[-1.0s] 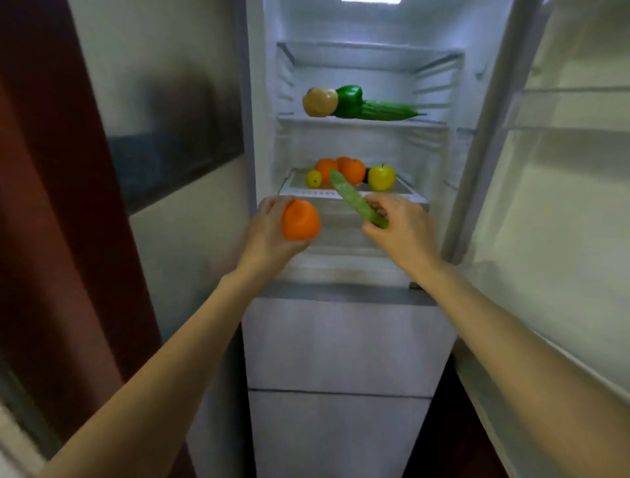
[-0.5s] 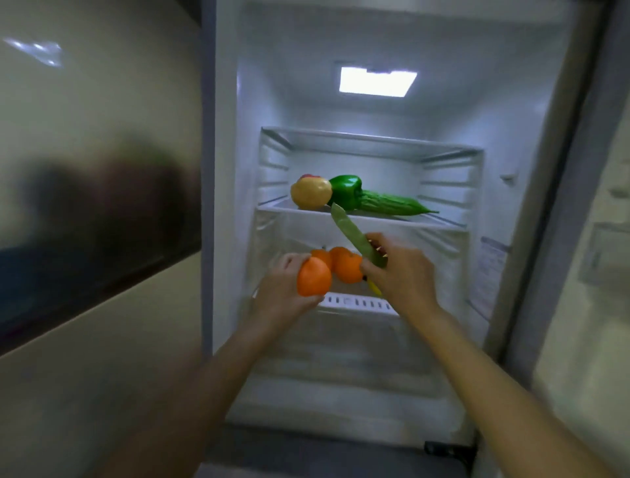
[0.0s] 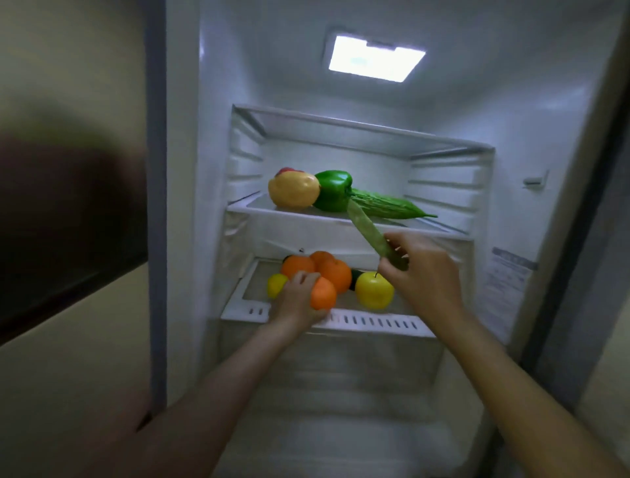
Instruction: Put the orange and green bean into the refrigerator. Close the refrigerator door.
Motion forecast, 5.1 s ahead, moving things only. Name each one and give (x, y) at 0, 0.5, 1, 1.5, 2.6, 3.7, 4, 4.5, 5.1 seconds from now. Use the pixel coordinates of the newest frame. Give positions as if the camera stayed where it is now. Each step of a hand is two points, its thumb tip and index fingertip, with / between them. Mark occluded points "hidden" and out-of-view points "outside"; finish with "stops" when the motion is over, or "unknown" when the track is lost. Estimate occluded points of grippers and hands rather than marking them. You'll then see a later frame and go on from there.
flat green bean pod: (375, 236) (383, 260) (374, 223) (354, 206) (391, 223) stops
upper refrigerator door: (607, 365) (607, 365) (607, 365) (607, 365) (607, 365) (607, 365) (607, 365) (607, 365) outside
left hand: (328, 309)/(317, 270) (330, 305)/(321, 272) (328, 294)/(321, 265) (297, 258)/(286, 228) (296, 347)/(283, 320) unknown
right hand: (385, 259)/(381, 242) (391, 280)/(389, 264) (390, 244)/(384, 221) (377, 209)/(362, 201) (365, 331)/(363, 314) unknown

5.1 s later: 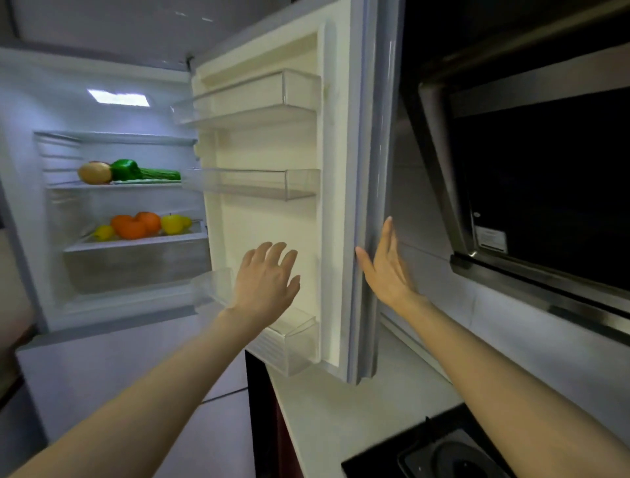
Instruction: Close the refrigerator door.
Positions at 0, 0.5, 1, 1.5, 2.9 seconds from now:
upper refrigerator door: (290, 187) (280, 203) (204, 229) (74, 218) (87, 204)
left hand: (293, 283)/(285, 268) (232, 301)/(225, 278) (145, 336)/(137, 305) outside outside
right hand: (358, 247)/(392, 217) (320, 268)/(359, 235) (210, 310)/(244, 262) (37, 332)/(44, 281) outside

